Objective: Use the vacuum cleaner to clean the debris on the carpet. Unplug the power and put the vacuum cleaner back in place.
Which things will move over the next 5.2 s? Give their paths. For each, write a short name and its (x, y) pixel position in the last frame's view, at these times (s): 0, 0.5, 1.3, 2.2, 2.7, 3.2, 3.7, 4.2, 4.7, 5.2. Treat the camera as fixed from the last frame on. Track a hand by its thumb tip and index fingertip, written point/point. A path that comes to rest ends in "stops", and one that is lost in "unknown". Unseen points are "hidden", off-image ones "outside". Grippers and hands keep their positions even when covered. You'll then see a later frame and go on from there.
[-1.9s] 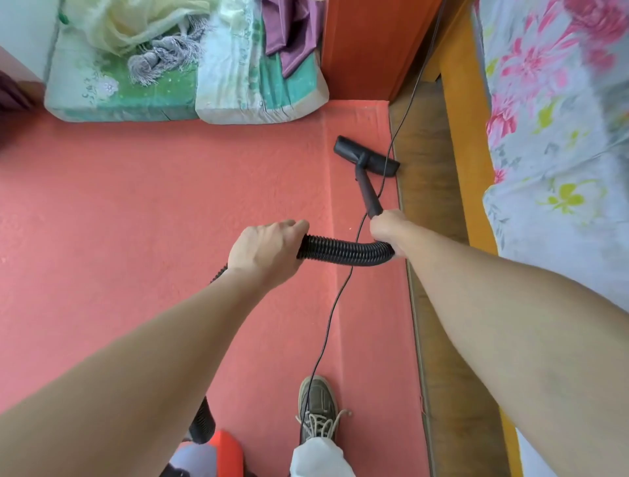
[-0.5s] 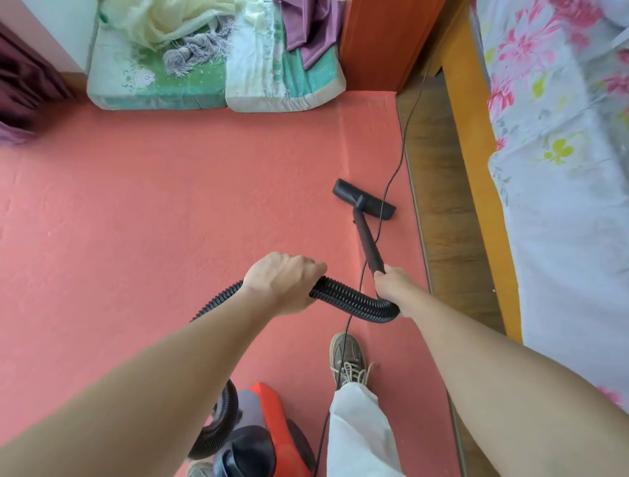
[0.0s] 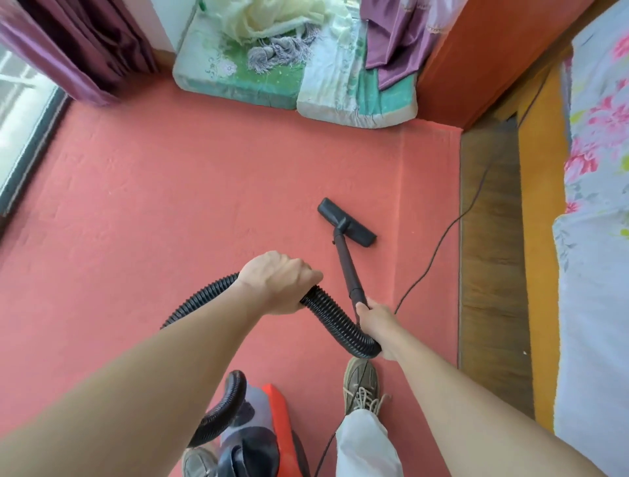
red canister vacuum cleaner: (258, 441) (258, 441) (258, 441) (258, 441) (258, 441) (258, 441) (254, 430) (251, 445) (250, 449) (249, 454)
black vacuum wand with hose and floor nozzle: (352, 278) (87, 359) outside (63, 430) (70, 453) stops
left hand: (311, 289)/(303, 283) (22, 427)/(11, 422) outside outside outside outside outside/(209, 468) outside/(212, 463) outside/(208, 466) outside/(208, 466)
right hand: (359, 304)/(356, 297) (126, 367)/(132, 358) outside outside/(48, 466) outside (267, 466)/(273, 466) (286, 446)/(288, 433) outside/(272, 448) outside/(269, 453) outside/(270, 454)

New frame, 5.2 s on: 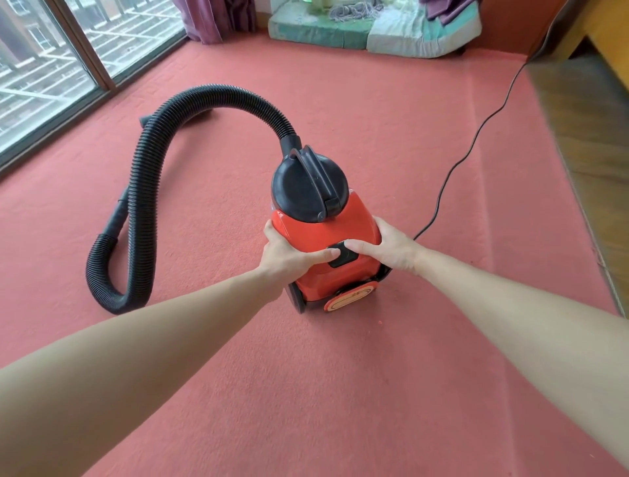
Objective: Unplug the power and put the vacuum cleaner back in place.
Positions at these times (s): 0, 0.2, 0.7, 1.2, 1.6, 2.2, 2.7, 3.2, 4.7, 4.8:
left hand: (339, 250)/(276, 216) (333, 248)/(276, 216) (331, 52)/(292, 96) unknown
right hand: (342, 243)/(355, 220) (347, 237)/(357, 220) (547, 29)/(519, 58) unknown

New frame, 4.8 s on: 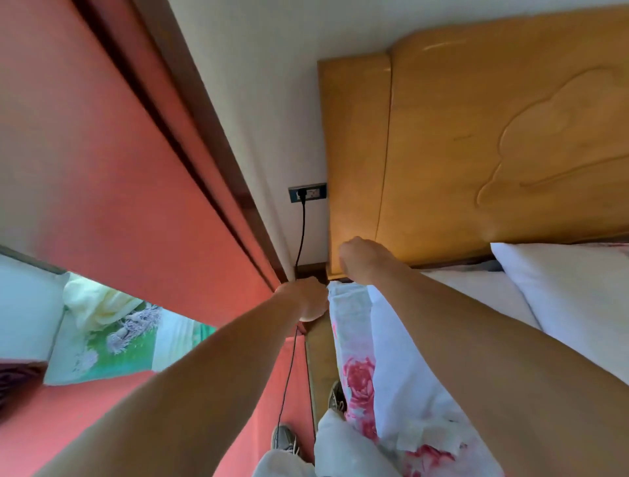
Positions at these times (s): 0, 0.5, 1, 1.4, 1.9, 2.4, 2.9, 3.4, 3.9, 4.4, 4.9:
black power cord with plug: (295, 339) (295, 339) (303, 237) (306, 239) (306, 312) (206, 411) outside hidden hidden hidden hidden
left hand: (322, 297)/(311, 305) (296, 258)/(294, 251) (304, 250)/(304, 255) (304, 257)/(308, 262) (302, 328)/(303, 341) (160, 452)/outside outside outside unknown
right hand: (354, 262)/(351, 269) (309, 223)/(301, 221) (310, 218)/(309, 218) (301, 206)/(307, 203) (307, 274)/(305, 272) (264, 358)/(274, 367) outside unknown

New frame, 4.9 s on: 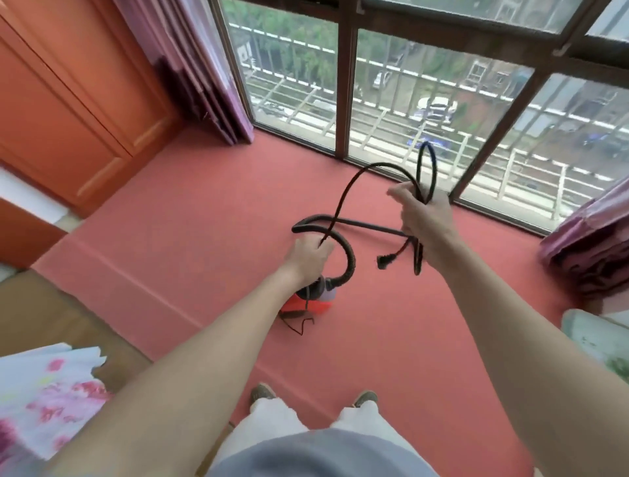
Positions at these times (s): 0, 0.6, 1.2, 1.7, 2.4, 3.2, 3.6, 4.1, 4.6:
black power cord with plug: (413, 187) (363, 171) (251, 241) (234, 227) (246, 226) (295, 273) (275, 264) (280, 264) (310, 276)
left hand: (328, 242)/(319, 254) (268, 263)/(257, 274) (236, 240)/(218, 247) (222, 234)/(207, 235) (221, 223)/(208, 223) (266, 253)/(260, 252) (283, 248)/(269, 250) (288, 241)/(278, 245) (321, 256)/(312, 261)
right hand: (393, 188)/(392, 199) (339, 145)/(345, 167) (243, 262)/(261, 240) (231, 244)/(226, 235) (240, 214)/(233, 221) (295, 263)/(298, 272) (270, 265)/(271, 272) (275, 266)/(273, 272) (302, 274)/(308, 280)

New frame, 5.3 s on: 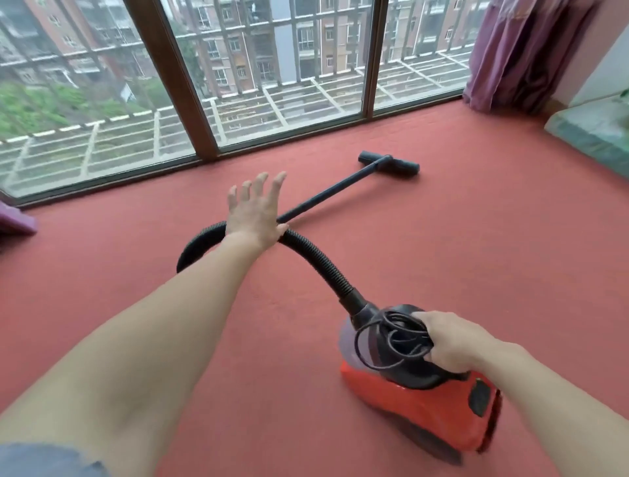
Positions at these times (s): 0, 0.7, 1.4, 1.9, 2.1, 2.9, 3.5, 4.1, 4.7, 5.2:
red canister vacuum cleaner: (423, 379) (412, 372) (341, 336) (317, 347) (317, 349) (312, 356) (310, 359) (312, 365) (315, 368) (320, 367)
black vacuum wand with hose and floor nozzle: (316, 200) (297, 220) (274, 232) (273, 245) (285, 238) (323, 208) (330, 259) (366, 308) (374, 305) (380, 299)
black power cord with plug: (401, 336) (392, 345) (329, 347) (296, 363) (297, 360) (289, 352) (286, 344) (283, 334) (294, 329) (300, 323)
left hand: (287, 227)/(282, 181) (250, 319)/(233, 358) (217, 389)/(202, 385) (230, 340)/(224, 360) (225, 326)/(216, 314) (295, 249)/(288, 249) (299, 287)/(284, 300) (249, 333)/(261, 310) (299, 374)/(271, 318) (289, 338)/(286, 313)
right hand: (426, 349)/(415, 339) (414, 344)/(395, 340) (350, 324)/(331, 326) (318, 336)/(302, 344) (318, 334)/(300, 341) (308, 331)/(295, 330) (307, 326)/(294, 319) (310, 328)/(305, 311) (314, 332)/(308, 306) (317, 325)/(308, 305)

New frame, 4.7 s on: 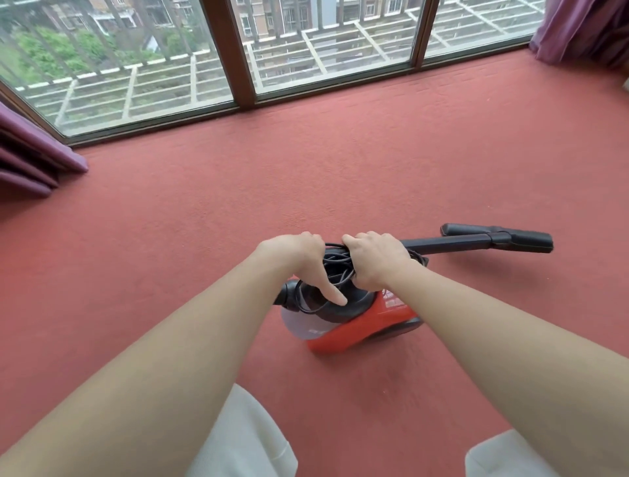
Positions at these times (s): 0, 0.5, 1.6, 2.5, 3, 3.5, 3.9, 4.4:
left hand: (343, 305)/(313, 256) (330, 275)/(328, 252) unknown

